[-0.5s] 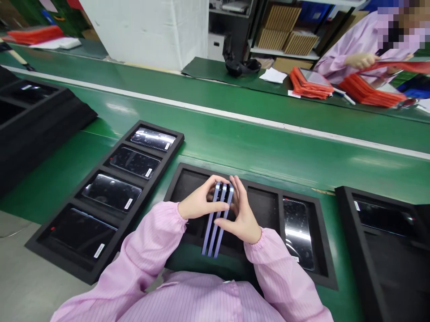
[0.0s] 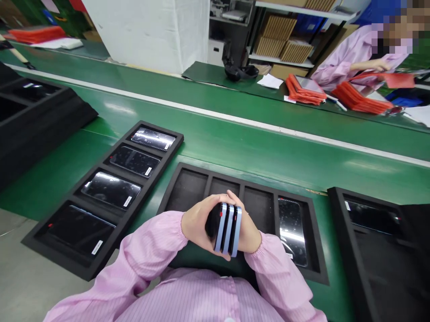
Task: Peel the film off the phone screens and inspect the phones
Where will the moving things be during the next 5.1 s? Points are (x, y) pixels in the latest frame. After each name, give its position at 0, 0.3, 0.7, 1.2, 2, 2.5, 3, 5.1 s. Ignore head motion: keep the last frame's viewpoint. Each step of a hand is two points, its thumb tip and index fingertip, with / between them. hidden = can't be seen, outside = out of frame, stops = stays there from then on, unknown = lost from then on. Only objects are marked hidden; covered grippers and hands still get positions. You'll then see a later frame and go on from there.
light blue smartphone: (219, 226) (217, 226) (217, 229) (219, 207) (214, 211) (212, 210) (212, 210) (231, 200)
light blue smartphone: (228, 229) (226, 227) (227, 231) (226, 212) (218, 212) (217, 210) (217, 210) (240, 203)
light blue smartphone: (236, 232) (234, 229) (234, 233) (236, 224) (223, 213) (222, 212) (222, 212) (245, 205)
left hand: (225, 269)/(226, 197) (228, 268)/(229, 196) (229, 271)/(233, 205) (232, 275)/(233, 276) (225, 180)/(231, 180) (220, 175)/(229, 178) (220, 174)/(224, 178) (226, 267)/(242, 232)
right hand: (212, 238)/(230, 191) (210, 244)/(227, 193) (209, 244)/(227, 194) (236, 207)/(225, 188) (213, 205)/(224, 176) (225, 187)/(222, 175) (225, 187)/(222, 175) (234, 206)/(230, 201)

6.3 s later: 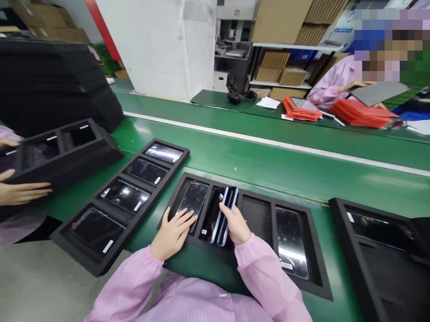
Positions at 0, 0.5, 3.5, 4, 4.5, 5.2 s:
light blue smartphone: (228, 217) (266, 226) hidden hidden hidden hidden
black foam tray with four phones: (130, 195) (130, 195) (195, 229) (232, 234) (234, 226) (235, 215)
clear screen film with red tab: (96, 229) (96, 229) (136, 235) (181, 205) (187, 209) (187, 210)
clear screen film with red tab: (125, 195) (125, 195) (176, 228) (211, 222) (218, 216) (221, 216)
clear screen film with red tab: (147, 172) (147, 172) (210, 224) (244, 237) (247, 224) (238, 201)
clear screen film with red tab: (164, 153) (164, 153) (245, 218) (283, 252) (281, 232) (275, 216)
light blue smartphone: (96, 229) (96, 229) (137, 235) (182, 204) (188, 209) (193, 212)
light blue smartphone: (125, 195) (125, 195) (176, 228) (211, 222) (218, 216) (221, 216)
light blue smartphone: (164, 153) (164, 153) (245, 218) (283, 252) (281, 232) (275, 216)
left hand: (187, 227)/(198, 216) (163, 212)/(156, 199) (184, 269)/(186, 256) (182, 224)/(183, 213) (168, 202)/(170, 201) (186, 170)/(188, 173)
right hand: (217, 201)/(217, 200) (262, 213)/(262, 211) unknown

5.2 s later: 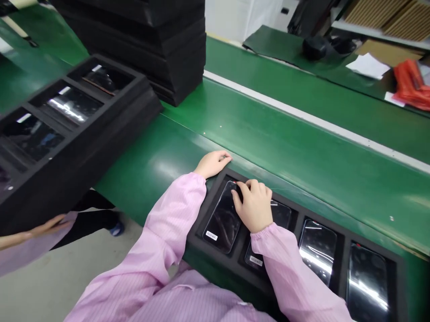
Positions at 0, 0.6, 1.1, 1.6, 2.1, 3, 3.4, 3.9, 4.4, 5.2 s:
clear screen film with red tab: (225, 215) (233, 214) (238, 222) (216, 217) (216, 216) (231, 216) stops
clear screen film with red tab: (272, 224) (272, 224) (272, 224) (272, 224) (272, 224) (272, 224) (272, 224) (272, 224) (284, 241) (271, 243)
right hand: (235, 189)/(239, 185) (253, 197)/(250, 201) (258, 200)/(259, 203) (222, 222)/(211, 220) (225, 220)/(215, 216) (278, 207)/(271, 198) (275, 216)/(278, 209) (274, 214)/(272, 210) (297, 229)/(299, 232) (272, 223)/(265, 214)

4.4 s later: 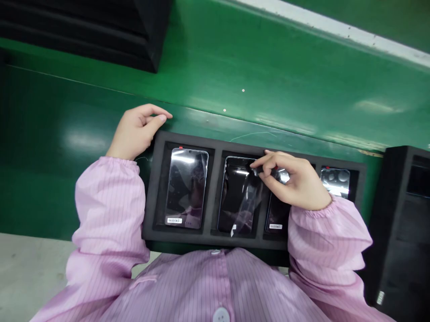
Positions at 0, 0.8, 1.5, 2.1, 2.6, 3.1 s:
clear screen film with red tab: (247, 199) (230, 203) (214, 235) (203, 240) (203, 242) (226, 225)
right hand: (264, 175)/(266, 179) (235, 179)/(222, 173) (228, 260)/(219, 225) (222, 244)/(209, 234) (223, 243)/(210, 235) (230, 253)/(225, 226)

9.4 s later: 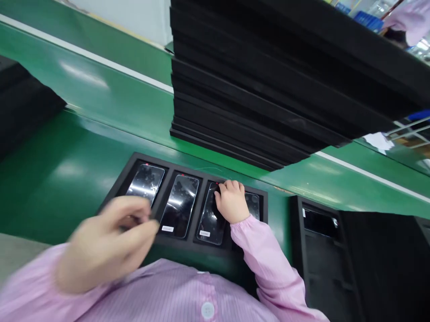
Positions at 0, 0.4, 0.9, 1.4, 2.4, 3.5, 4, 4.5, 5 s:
clear screen film with red tab: (212, 215) (216, 210) (224, 212) (219, 211) (216, 206) (215, 210) stops
left hand: (148, 224)/(156, 221) (192, 209)/(202, 192) (205, 223)/(202, 188) (207, 235)/(204, 191) (203, 217)/(203, 192) stops
right hand: (217, 191)/(219, 188) (216, 189)/(215, 181) (234, 202)/(238, 204) (229, 201)/(228, 197) (225, 197)/(220, 197) (246, 196)/(248, 194) (258, 201)/(258, 205) (261, 201)/(265, 202) (252, 199)/(248, 199)

